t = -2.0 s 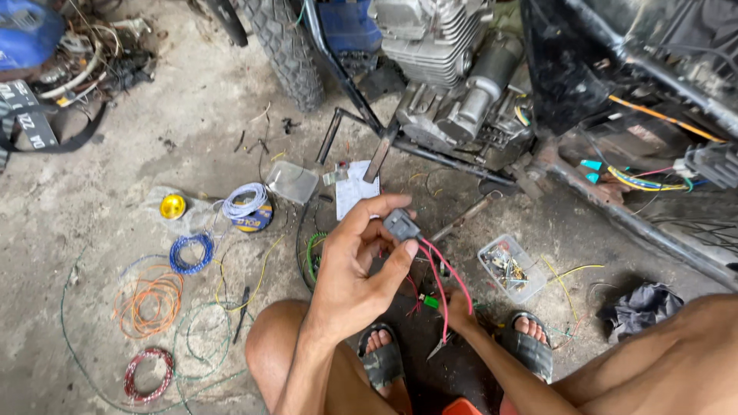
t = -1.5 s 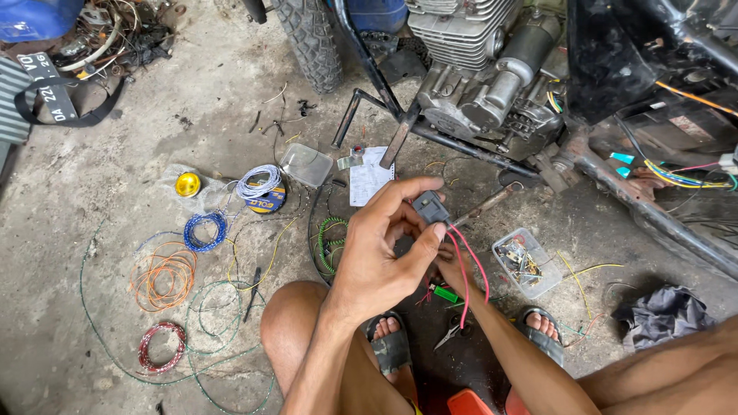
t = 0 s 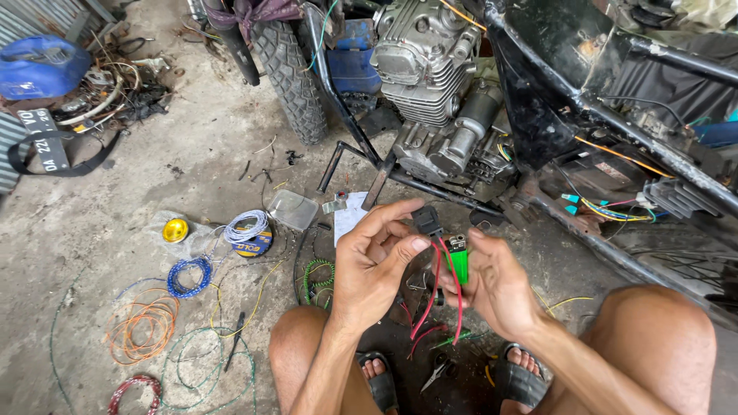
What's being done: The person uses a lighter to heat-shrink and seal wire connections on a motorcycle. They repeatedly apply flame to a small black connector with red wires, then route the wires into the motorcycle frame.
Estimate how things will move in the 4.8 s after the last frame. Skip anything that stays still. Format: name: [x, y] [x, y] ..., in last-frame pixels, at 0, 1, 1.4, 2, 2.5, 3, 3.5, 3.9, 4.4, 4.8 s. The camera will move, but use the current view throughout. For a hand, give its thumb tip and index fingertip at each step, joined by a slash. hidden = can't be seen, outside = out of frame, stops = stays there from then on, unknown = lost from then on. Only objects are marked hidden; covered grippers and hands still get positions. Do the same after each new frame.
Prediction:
black connector with red wires: [427, 221] [453, 228] [450, 228] [451, 230] [450, 230] [430, 227] [441, 236] [445, 239] [442, 238] [449, 239]
green lighter: [459, 261] [468, 274] [472, 273] [471, 275] [469, 276] [548, 271] [465, 285] [465, 280] [467, 269] [520, 289]
left hand: [424, 237]/[416, 200] [454, 245]/[447, 208] [452, 246]/[445, 209] [452, 247]/[446, 210] [450, 248]/[444, 209] [439, 243]/[432, 213] [452, 242]/[439, 230] [452, 240]/[445, 235] [449, 241]/[442, 232] [441, 238]/[444, 240]
right hand: [479, 231]/[445, 274] [482, 250]/[454, 284] [478, 250]/[467, 280] [478, 251]/[467, 288] [476, 252]/[451, 284] [565, 245]/[519, 285] [475, 261]/[454, 296] [470, 255]/[448, 290] [481, 261]/[456, 293] [479, 259]/[476, 255]

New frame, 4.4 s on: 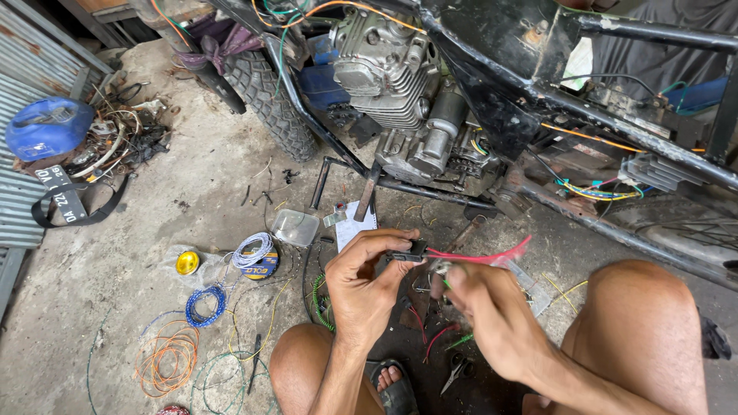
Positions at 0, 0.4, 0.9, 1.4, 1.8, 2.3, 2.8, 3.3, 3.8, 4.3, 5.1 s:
black connector with red wires: [411, 251] [416, 252] [407, 255] [395, 255] [412, 260] [425, 253] [419, 254] [421, 253] [416, 253] [415, 258] [425, 258]
green lighter: [446, 277] [496, 293] [466, 325] [454, 289] [444, 290] [479, 266] [472, 268] [466, 269] [467, 271] [493, 294] [455, 272]
left hand: [419, 253]/[409, 246] [409, 251]/[410, 254] [400, 249]/[399, 261] [385, 252]/[387, 267] [407, 261]/[409, 270] [413, 254]/[419, 256] [413, 258]/[417, 258] [411, 255]/[422, 245] [410, 256]/[412, 235] [413, 247]/[411, 234] [431, 255]/[426, 240]
right hand: [453, 270]/[437, 303] [448, 269]/[446, 265] [433, 316]/[422, 295] [464, 289]/[417, 292] [448, 272]/[472, 300] [439, 261]/[449, 281] [448, 260]/[481, 292] [452, 263]/[461, 252] [453, 268]/[461, 255] [460, 276]/[483, 317] [460, 253]/[482, 288]

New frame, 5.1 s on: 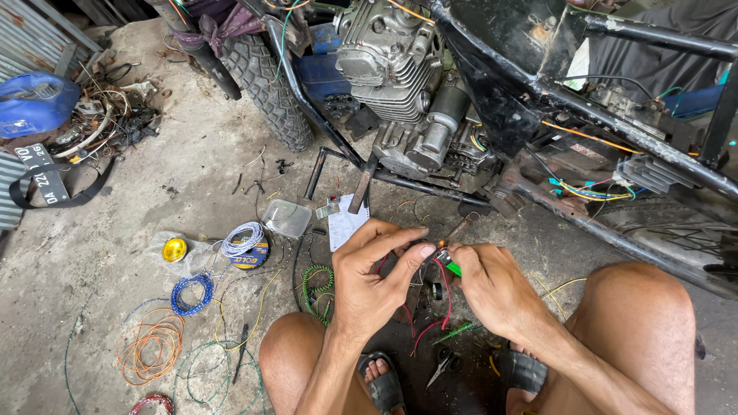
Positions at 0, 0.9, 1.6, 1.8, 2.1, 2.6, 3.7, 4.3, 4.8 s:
black connector with red wires: [424, 248] [327, 217] [354, 230] [359, 234] [359, 243] [373, 263] [377, 257] [373, 256] [403, 259]
green lighter: [451, 264] [448, 264] [426, 295] [424, 294] [444, 302] [549, 264] [549, 256] [534, 261] [545, 245]
small black heat-shrink sleeve: hidden hidden hidden hidden hidden [506, 230] [497, 227] [479, 234] [490, 229]
left hand: [430, 245]/[426, 230] [325, 223]/[311, 210] [353, 234]/[350, 219] [366, 238]/[363, 219] [370, 240]/[367, 231] [392, 244]/[387, 249] [395, 241]/[391, 244] [391, 242]/[386, 242] [424, 250]/[417, 249]
right hand: [457, 246]/[477, 280] [436, 276]/[445, 278] [416, 293]/[426, 294] [417, 290]/[421, 294] [425, 290]/[430, 304] [501, 246]/[498, 231] [499, 239]/[497, 227] [479, 244]/[479, 231] [487, 243]/[490, 229]

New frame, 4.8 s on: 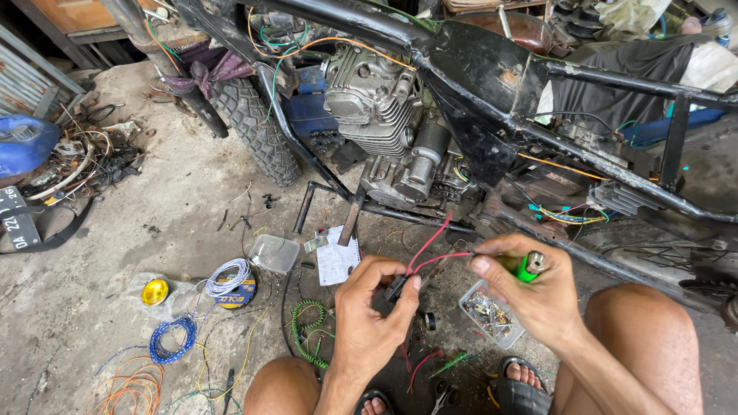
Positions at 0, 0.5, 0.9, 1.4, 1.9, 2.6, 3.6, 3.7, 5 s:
black connector with red wires: [395, 288] [410, 278] [410, 273] [411, 276] [414, 275] [411, 273] [409, 287] [407, 284] [415, 277]
green lighter: [529, 267] [550, 239] [543, 234] [491, 268] [490, 274] [496, 272] [496, 270] [497, 264] [443, 300]
small black heat-shrink sleeve: [476, 255] [478, 235] [344, 273] [344, 273] [344, 273] [344, 273] [344, 273] [344, 273] hidden
left hand: [416, 278]/[408, 277] [428, 282]/[422, 269] [428, 283]/[417, 258] [428, 283]/[420, 260] [429, 280]/[419, 263] [418, 280]/[414, 261] [421, 293]/[420, 273] [423, 292]/[415, 267] [423, 287]/[414, 267]
right hand: [475, 268]/[477, 255] [484, 242]/[481, 234] [475, 223]/[475, 214] [434, 280]/[429, 267] [445, 269]/[438, 259] [453, 278]/[446, 271] [449, 278]/[445, 275] [451, 271]/[443, 268] [454, 283]/[436, 305]

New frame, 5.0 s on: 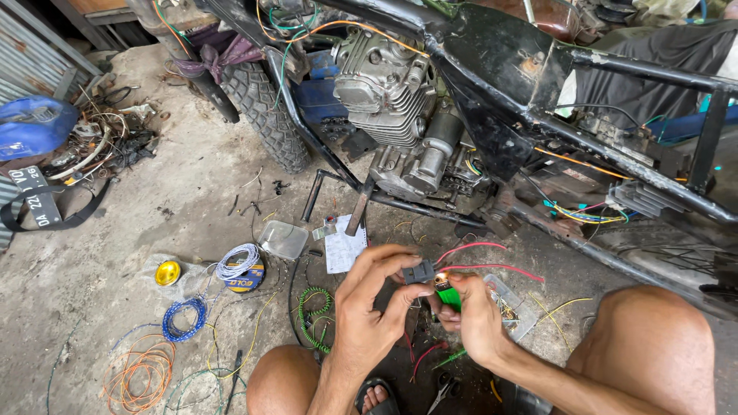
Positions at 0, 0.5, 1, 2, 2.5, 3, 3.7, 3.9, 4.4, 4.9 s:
green lighter: [449, 294] [453, 294] [453, 291] [458, 304] [454, 273] [474, 278] [473, 273] [481, 280] [462, 301] [461, 303]
left hand: [426, 282]/[417, 262] [429, 281]/[420, 261] [430, 283]/[421, 260] [412, 274]/[418, 281] [399, 282]/[411, 291] [429, 280]/[425, 263] [429, 283]/[424, 257] [428, 279]/[415, 256] [431, 276]/[420, 268] [420, 273]/[419, 276]
right hand: [461, 278]/[440, 299] [462, 278]/[442, 297] [463, 280]/[444, 277] [464, 282]/[444, 319] [461, 267]/[470, 296] [481, 268]/[493, 291] [468, 273]/[451, 272] [465, 295]/[456, 265] [459, 276]/[447, 318] [456, 278]/[447, 321]

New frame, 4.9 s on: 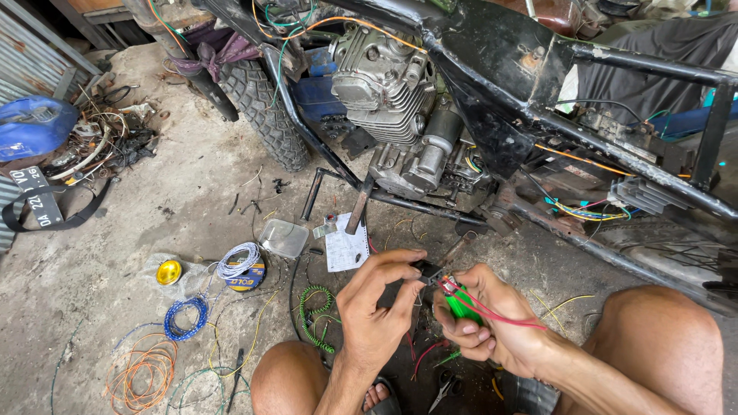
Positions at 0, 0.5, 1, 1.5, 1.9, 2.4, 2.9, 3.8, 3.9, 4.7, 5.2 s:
black connector with red wires: [428, 272] [430, 282] [431, 277] [425, 270] [428, 275] [425, 268] [386, 249] [366, 271] [361, 290] [389, 312] [405, 302]
green lighter: [460, 302] [485, 276] [489, 285] [484, 282] [474, 290] [479, 290] [493, 290] [505, 250] [498, 258] [483, 343] [449, 307]
left hand: [418, 273]/[417, 275] [409, 285]/[421, 292] [426, 270]/[423, 257] [425, 268]/[419, 248] [420, 269]/[424, 251] [410, 274]/[424, 243] [386, 261]/[382, 232] [365, 274]/[364, 258] [360, 290]/[355, 282] [396, 307]/[391, 302] [405, 295]/[403, 287]
right hand: [455, 276]/[446, 320] [443, 297]/[456, 309] [445, 293]/[452, 306] [446, 292]/[445, 289] [437, 299]/[467, 316] [441, 304]/[466, 320] [460, 311]/[482, 328] [473, 241]/[493, 278] [467, 248]/[480, 252] [473, 352]/[474, 353] [421, 314]/[420, 321]

